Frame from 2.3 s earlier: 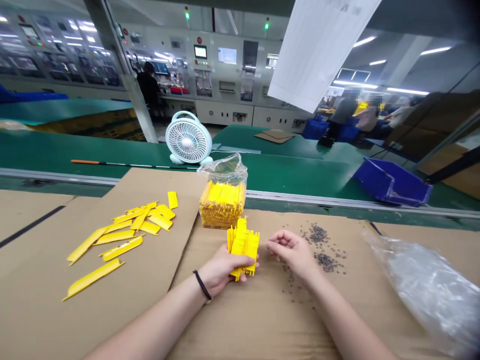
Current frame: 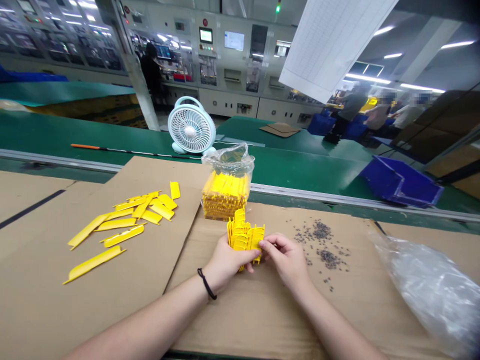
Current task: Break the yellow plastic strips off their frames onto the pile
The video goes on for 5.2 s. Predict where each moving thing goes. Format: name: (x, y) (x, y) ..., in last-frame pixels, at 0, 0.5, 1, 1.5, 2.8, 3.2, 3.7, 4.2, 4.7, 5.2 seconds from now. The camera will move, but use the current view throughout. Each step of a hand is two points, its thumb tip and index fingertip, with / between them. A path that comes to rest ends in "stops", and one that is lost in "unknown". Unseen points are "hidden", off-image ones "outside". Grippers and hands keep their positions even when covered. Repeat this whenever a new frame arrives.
bunch of yellow plastic strips: (245, 238) (247, 237) (239, 239) (242, 239) (244, 236) (245, 237) (245, 236) (240, 229) (250, 238) (247, 262)
left hand: (265, 253)/(258, 242) (259, 253)/(253, 238) (257, 249)/(254, 237) (261, 250)/(258, 240) (264, 252)/(260, 244) (263, 251)/(260, 244) (265, 254)/(260, 244) (253, 243)/(248, 234) (246, 259)/(256, 238) (233, 285)/(254, 248)
right hand: (261, 242)/(261, 248) (281, 227)/(276, 230) (290, 221)/(287, 226) (261, 241)/(260, 247) (259, 245)/(260, 250) (260, 245)/(258, 251) (258, 250)/(257, 251) (265, 242)/(264, 249) (271, 241)/(261, 229) (278, 238)/(267, 231)

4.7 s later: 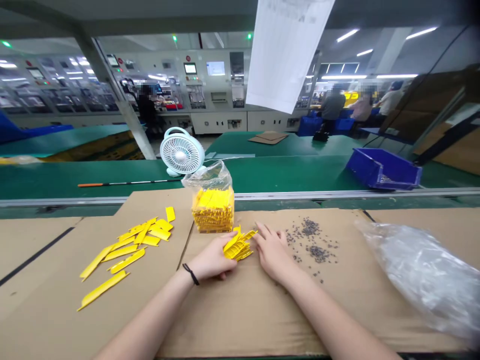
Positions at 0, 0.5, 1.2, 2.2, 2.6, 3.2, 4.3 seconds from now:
bunch of yellow plastic strips: (239, 245) (237, 267) (143, 250) (231, 238) (232, 239) (235, 241) (81, 259)
left hand: (236, 265)/(245, 244) (223, 289)/(244, 254) (153, 274)/(154, 260) (249, 249)/(245, 236) (250, 250)/(247, 239) (251, 254)/(251, 243) (115, 252)/(111, 245)
right hand: (260, 245)/(251, 236) (266, 241)/(257, 236) (272, 238)/(265, 231) (249, 243)/(248, 245) (251, 244)/(252, 250) (251, 249)/(248, 252) (277, 248)/(273, 249)

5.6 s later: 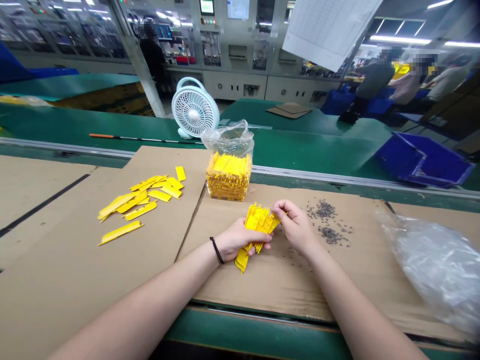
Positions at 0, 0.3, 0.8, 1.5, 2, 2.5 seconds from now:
bunch of yellow plastic strips: (256, 228) (252, 225) (245, 219) (243, 216) stops
single yellow plastic strip: hidden (274, 224) (267, 211) (269, 211) (272, 215) (267, 211)
left hand: (274, 239)/(272, 231) (273, 230)/(270, 224) (266, 219)/(260, 212) (266, 218)/(256, 218) (268, 222)/(257, 219) (265, 218)/(255, 217)
right hand: (276, 209)/(276, 214) (279, 206)/(278, 211) (278, 209)/(275, 210) (270, 214)/(266, 217) (268, 217)/(267, 222) (270, 214)/(268, 217)

